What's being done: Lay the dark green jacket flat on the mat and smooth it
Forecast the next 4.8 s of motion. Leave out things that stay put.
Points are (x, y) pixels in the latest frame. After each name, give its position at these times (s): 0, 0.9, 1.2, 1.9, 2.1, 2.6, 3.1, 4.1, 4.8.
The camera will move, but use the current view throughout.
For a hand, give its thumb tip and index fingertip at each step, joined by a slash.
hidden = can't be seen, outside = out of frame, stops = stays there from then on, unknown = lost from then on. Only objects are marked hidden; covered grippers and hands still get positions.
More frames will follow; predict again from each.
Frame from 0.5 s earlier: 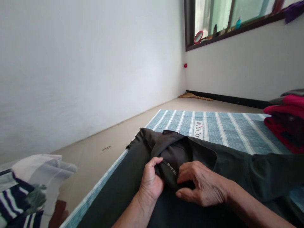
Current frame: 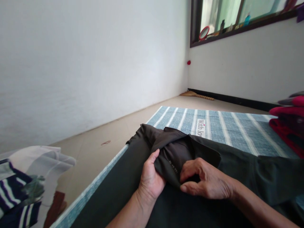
dark green jacket: (178, 196) (179, 197) (180, 198) (179, 198) (180, 199) (179, 199) (179, 200) (187, 199) (190, 192)
left hand: (161, 150)/(172, 148) (162, 148)/(171, 145) (161, 148)/(171, 144) (161, 149)/(172, 144) (162, 148)/(173, 143) (161, 148)/(172, 143) (161, 148)/(172, 144) (167, 149)/(173, 142) (162, 150)/(164, 150)
right hand: (181, 190)/(184, 191) (183, 191)/(185, 192) (183, 192)/(185, 192) (180, 162)/(183, 159) (179, 161)/(182, 163) (182, 161)/(183, 165) (182, 161)/(184, 164) (204, 145)/(203, 144) (211, 151)/(220, 147)

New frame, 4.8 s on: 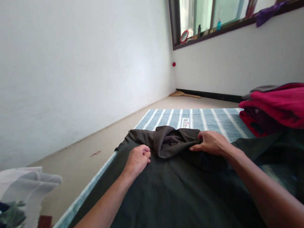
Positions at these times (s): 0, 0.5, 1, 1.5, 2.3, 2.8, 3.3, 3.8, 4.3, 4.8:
dark green jacket: (176, 187) (171, 179) (170, 170) (174, 166) (179, 165) (180, 167) (181, 169) (181, 171) (179, 171) (172, 184)
right hand: (191, 147)/(200, 142) (197, 146)/(198, 146) (200, 127)/(198, 121) (190, 138)/(192, 130) (201, 131)/(208, 126) (203, 130)/(208, 128) (204, 130)/(209, 128) (205, 129)/(210, 130) (205, 130)/(210, 131) (197, 148)/(200, 140)

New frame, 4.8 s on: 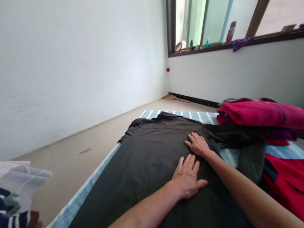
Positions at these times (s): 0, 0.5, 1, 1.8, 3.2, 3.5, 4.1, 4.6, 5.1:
dark green jacket: (166, 165) (165, 174) (161, 178) (166, 179) (168, 185) stops
left hand: (210, 182)/(201, 162) (217, 208)/(203, 174) (214, 208)/(202, 177) (212, 193)/(204, 175) (211, 195)/(209, 184) (214, 194)/(204, 177) (218, 203)/(204, 183) (214, 203)/(202, 185) (214, 199)/(202, 184)
right hand: (185, 140)/(188, 135) (194, 158)/(197, 149) (202, 180)/(202, 166) (233, 180)/(234, 176) (237, 185)/(237, 189) (238, 184)/(238, 189) (239, 185)/(239, 188) (237, 190)/(240, 196) (239, 195)/(250, 204)

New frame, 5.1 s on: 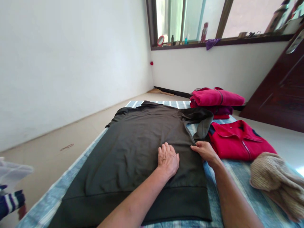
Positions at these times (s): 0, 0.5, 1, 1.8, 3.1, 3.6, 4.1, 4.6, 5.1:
dark green jacket: (148, 151) (148, 151) (148, 151) (150, 153) (154, 155) (143, 154) stops
left hand: (177, 153)/(171, 147) (180, 150)/(175, 143) (185, 151)/(179, 141) (178, 149)/(170, 140) (129, 154)/(124, 148) (117, 157)/(120, 150) (111, 156)/(118, 152) (109, 158)/(118, 150) (115, 154)/(119, 147)
right hand: (191, 147)/(196, 151) (190, 147)/(196, 151) (191, 148)/(197, 151) (190, 150)/(197, 155) (194, 150)/(199, 150) (118, 184)/(121, 181) (114, 185)/(114, 186) (120, 172)/(116, 177) (117, 171)/(115, 178)

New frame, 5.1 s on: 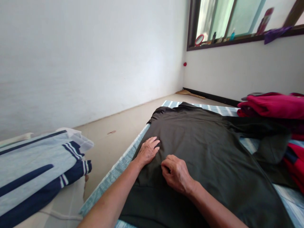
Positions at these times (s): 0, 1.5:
dark green jacket: (191, 154) (201, 162)
left hand: (158, 147)/(160, 141) (143, 204)/(149, 203)
right hand: (166, 166)/(164, 172) (157, 182)/(163, 179)

